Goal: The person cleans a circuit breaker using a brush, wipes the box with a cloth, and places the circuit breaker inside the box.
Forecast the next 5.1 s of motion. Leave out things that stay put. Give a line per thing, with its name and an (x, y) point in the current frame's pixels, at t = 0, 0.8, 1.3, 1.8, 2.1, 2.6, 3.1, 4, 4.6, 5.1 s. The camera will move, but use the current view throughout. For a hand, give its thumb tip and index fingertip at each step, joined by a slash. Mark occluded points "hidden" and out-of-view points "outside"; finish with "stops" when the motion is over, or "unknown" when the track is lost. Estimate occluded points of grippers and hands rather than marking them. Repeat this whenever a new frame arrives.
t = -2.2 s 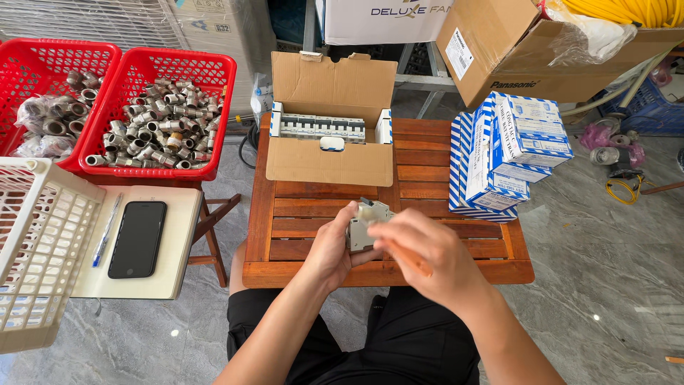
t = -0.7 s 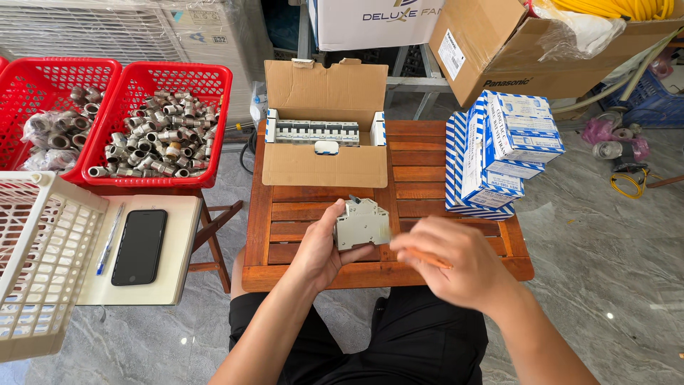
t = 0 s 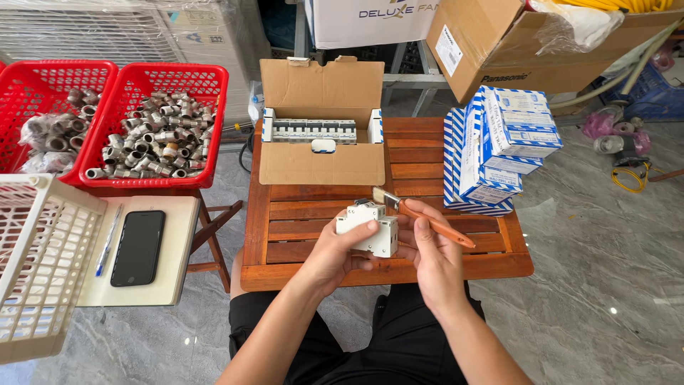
grey circuit breaker: (368, 229) (361, 237) (366, 230) (366, 233) (358, 231) (352, 229) (347, 227) (363, 238) stops
orange-handled paintbrush: (421, 217) (423, 245) (396, 266) (387, 273) (426, 249) (427, 253) (433, 255) (389, 287) (404, 249) (415, 242)
left hand: (376, 220)/(372, 219) (343, 213)/(382, 207) (346, 204)/(385, 204) (347, 206)/(385, 205) (339, 205)/(374, 202) (332, 202)/(368, 200) (328, 201)/(365, 200) (346, 205)/(382, 215) (348, 213)/(380, 222) (345, 210)/(377, 223)
right hand: (419, 220)/(406, 204) (403, 237)/(394, 233) (370, 255)/(366, 246) (363, 263)/(359, 252) (408, 239)/(406, 230) (408, 243)/(406, 235) (417, 243)/(411, 239) (367, 287)/(357, 275) (391, 248)/(377, 236) (401, 242)/(387, 232)

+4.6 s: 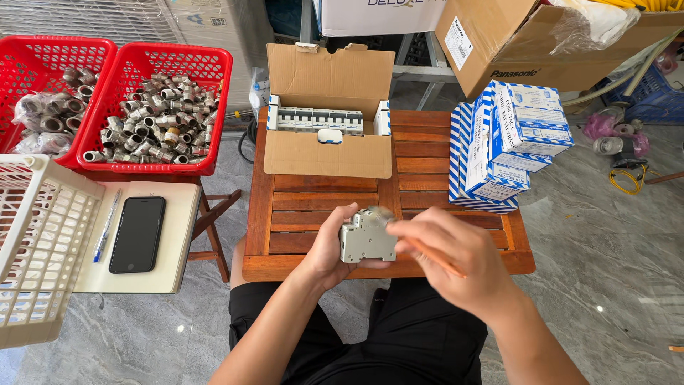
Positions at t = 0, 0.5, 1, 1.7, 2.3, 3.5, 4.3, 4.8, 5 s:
grey circuit breaker: (368, 236) (366, 235) (363, 232) (371, 240) (394, 242) (370, 113) hidden hidden hidden
orange-handled paintbrush: (417, 244) (428, 237) (438, 236) (472, 231) (430, 234) (385, 85) (400, 106) (406, 125) (420, 146)
blue-and-white striped cardboard breaker box: (328, 120) (328, 120) (328, 120) (328, 120) (328, 120) (328, 120) (339, 123) (347, 147) (360, 169)
left hand: (356, 206)/(387, 216) (353, 203)/(385, 217) (346, 200)/(383, 208) (369, 233)/(394, 215) (408, 265)/(390, 203) (330, 256)/(326, 228) (276, 144)/(274, 131) (296, 153)/(287, 136) (306, 177)/(296, 158)
right hand: (403, 243)/(390, 230) (413, 237)/(400, 226) (420, 233)/(408, 232) (450, 225)/(438, 232) (402, 263)/(445, 264) (378, 122)/(397, 101) (380, 138)/(399, 124) (394, 161)/(406, 147) (407, 179)/(422, 165)

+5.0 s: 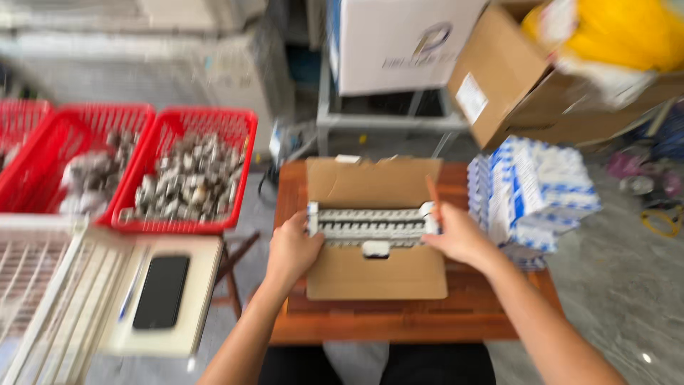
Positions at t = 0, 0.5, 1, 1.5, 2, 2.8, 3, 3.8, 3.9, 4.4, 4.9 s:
orange-handled paintbrush: (434, 203) (488, 210) (466, 210) (444, 258) (455, 251) (448, 194) (445, 251) (438, 265) stops
blue-and-white striped cardboard breaker box: (374, 227) (381, 252) (381, 261) (380, 259) (381, 259) (382, 253) stops
left hand: (322, 236)/(312, 215) (321, 255)/(314, 236) (335, 226)/(344, 209) (344, 269)/(349, 262) (359, 313)/(347, 287) (347, 259)/(351, 260) (352, 272)/(352, 277) (352, 278)/(358, 274) (349, 281)/(356, 277) (355, 278)/(363, 278) (352, 283)/(357, 285)
right hand: (422, 236)/(436, 222) (456, 224)/(478, 229) (436, 228)/(458, 235) (418, 268)/(440, 278) (421, 246)/(455, 265) (425, 218)/(453, 223) (424, 260)/(429, 256) (418, 262)/(448, 284) stops

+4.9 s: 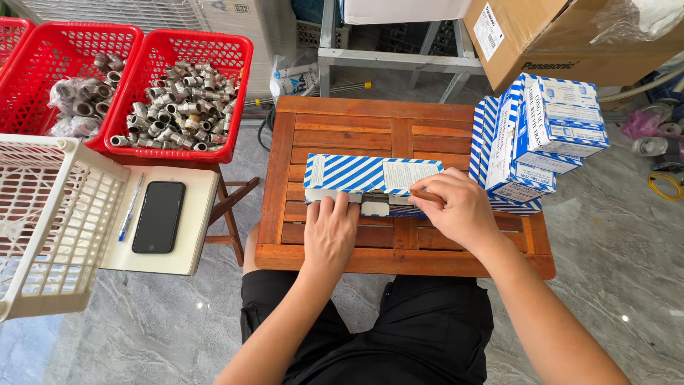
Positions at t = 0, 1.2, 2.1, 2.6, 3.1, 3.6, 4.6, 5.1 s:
orange-handled paintbrush: (430, 197) (419, 204) (383, 215) (393, 203) (394, 201) (388, 202) (378, 212) (370, 215)
left hand: (344, 215)/(350, 217) (336, 213)/(346, 214) (334, 208)/(329, 201) (342, 197)/(345, 199) (343, 213)/(339, 200) (339, 216)/(347, 211) (337, 220)/(343, 214) (334, 215)/(345, 206)
right hand: (413, 193)/(438, 215) (403, 203)/(426, 222) (354, 218)/(361, 217) (361, 200)/(383, 223) (361, 200)/(383, 221) (360, 203)/(380, 226) (361, 208)/(379, 232) (360, 205)/(369, 229)

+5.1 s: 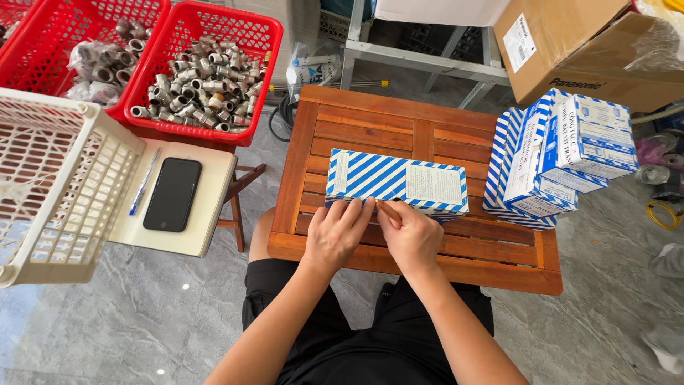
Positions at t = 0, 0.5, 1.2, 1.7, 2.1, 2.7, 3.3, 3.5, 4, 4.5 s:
orange-handled paintbrush: (392, 214) (417, 223) (433, 226) (421, 230) (411, 231) (400, 230) (401, 232) (400, 237) (417, 231) (433, 222)
left hand: (358, 210)/(370, 202) (363, 210)/(371, 202) (366, 208)/(370, 203) (370, 207)/(371, 206) (370, 209)/(372, 209) (369, 202)/(376, 205) (380, 209)/(378, 210) (383, 210)/(381, 206) (384, 207)/(378, 213) (387, 202)/(381, 203)
right hand: (382, 203)/(390, 228) (401, 218)/(403, 217) (403, 215)/(415, 237) (397, 223)/(412, 223) (402, 220)/(402, 212) (401, 217)/(402, 206) (406, 217)/(404, 211) (409, 220)/(403, 214) (405, 221)/(405, 217) (430, 212)/(428, 203)

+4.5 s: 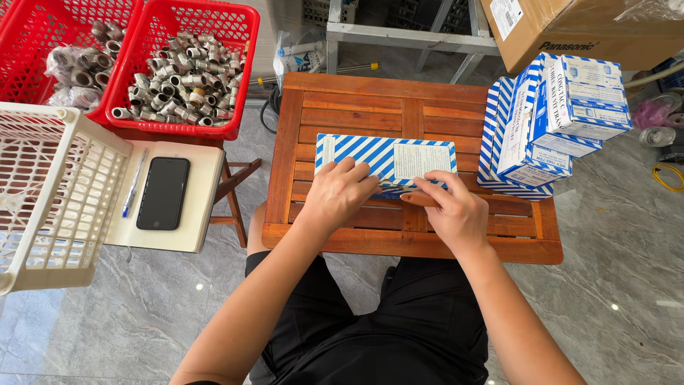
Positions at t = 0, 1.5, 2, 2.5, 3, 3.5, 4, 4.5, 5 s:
orange-handled paintbrush: (423, 200) (438, 194) (428, 201) (377, 193) (379, 186) (375, 188) (390, 197) (438, 218) (406, 234)
left hand: (376, 183)/(370, 185) (347, 179)/(349, 177) (337, 191)/(333, 193) (353, 198)/(347, 185) (349, 187)/(345, 185) (352, 186)/(344, 187) (350, 185)/(343, 187) (348, 184)/(352, 190) (355, 187)/(361, 188)
right hand: (420, 190)/(417, 181) (425, 183)/(417, 178) (416, 188)/(416, 184) (372, 184)/(366, 177) (373, 184)/(370, 178) (370, 187)/(367, 182) (383, 188)/(381, 186) (420, 214)/(418, 208) (394, 225)/(391, 217)

